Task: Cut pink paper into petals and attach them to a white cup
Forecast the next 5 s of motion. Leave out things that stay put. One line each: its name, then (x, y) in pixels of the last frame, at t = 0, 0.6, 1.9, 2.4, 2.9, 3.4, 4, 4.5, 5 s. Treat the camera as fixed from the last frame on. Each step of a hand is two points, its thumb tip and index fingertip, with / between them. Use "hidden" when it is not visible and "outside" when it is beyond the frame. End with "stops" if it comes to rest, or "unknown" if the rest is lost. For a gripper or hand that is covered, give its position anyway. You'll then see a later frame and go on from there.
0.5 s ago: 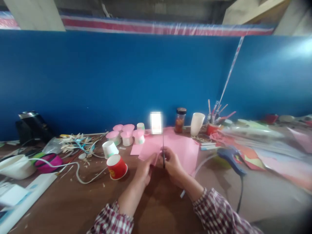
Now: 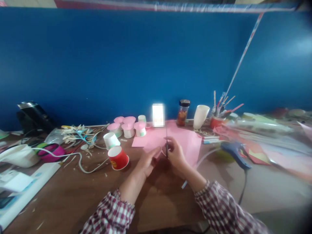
dark-handled scissors: (167, 144) (168, 144) (156, 155) (158, 153) (158, 151) stops
small piece of pink paper: (155, 144) (150, 142) hidden (144, 142) stops
right hand: (163, 147)/(163, 139) (162, 145)/(164, 139) (152, 158)/(150, 158) (153, 156)/(152, 157) (153, 154)/(156, 158) stops

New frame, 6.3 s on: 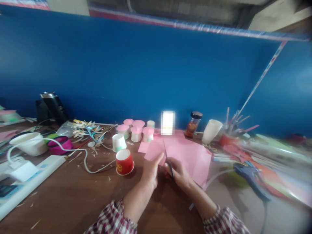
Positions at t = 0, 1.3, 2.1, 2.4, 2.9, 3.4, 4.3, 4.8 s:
left hand: (165, 152)/(162, 157) (165, 153)/(162, 156) (164, 151)/(161, 154) (164, 152)/(161, 155) (165, 152)/(161, 154) (164, 151)/(160, 151) stops

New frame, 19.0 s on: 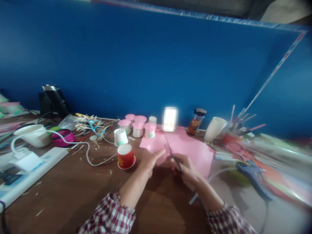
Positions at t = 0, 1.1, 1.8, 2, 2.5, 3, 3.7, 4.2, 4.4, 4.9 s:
right hand: (170, 160)/(167, 159) (170, 160)/(167, 159) (170, 160)/(167, 159) (170, 160)/(167, 159) (170, 160)/(167, 159) (168, 161)/(168, 165) stops

